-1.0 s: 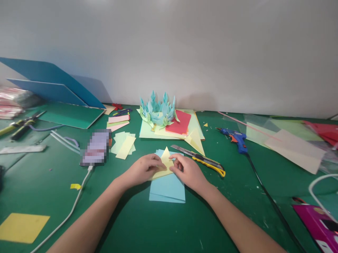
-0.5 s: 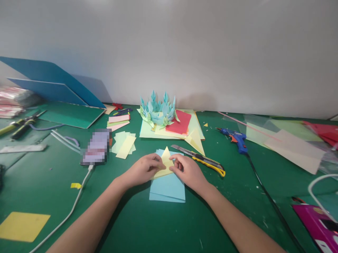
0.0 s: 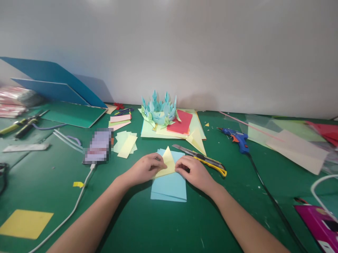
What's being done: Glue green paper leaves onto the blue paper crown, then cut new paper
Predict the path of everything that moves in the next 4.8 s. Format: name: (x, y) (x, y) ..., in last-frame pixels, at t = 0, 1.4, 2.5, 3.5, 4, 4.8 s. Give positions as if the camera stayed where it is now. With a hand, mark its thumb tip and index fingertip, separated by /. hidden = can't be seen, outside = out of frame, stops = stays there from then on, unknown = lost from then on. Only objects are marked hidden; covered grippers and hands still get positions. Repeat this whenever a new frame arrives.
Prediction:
yellow and black utility knife: (203, 160) (203, 160) (198, 156) (199, 167) (196, 169) (192, 173)
left hand: (159, 166)/(167, 170) (157, 168)/(163, 175) (162, 176)/(170, 170) (164, 173)/(169, 171) (165, 167)/(169, 173) (166, 167)/(169, 173)
right hand: (177, 169)/(177, 172) (155, 176)/(158, 183) (199, 159)/(197, 153) (191, 171)/(181, 167) (191, 172)/(180, 170) (187, 177)/(178, 176)

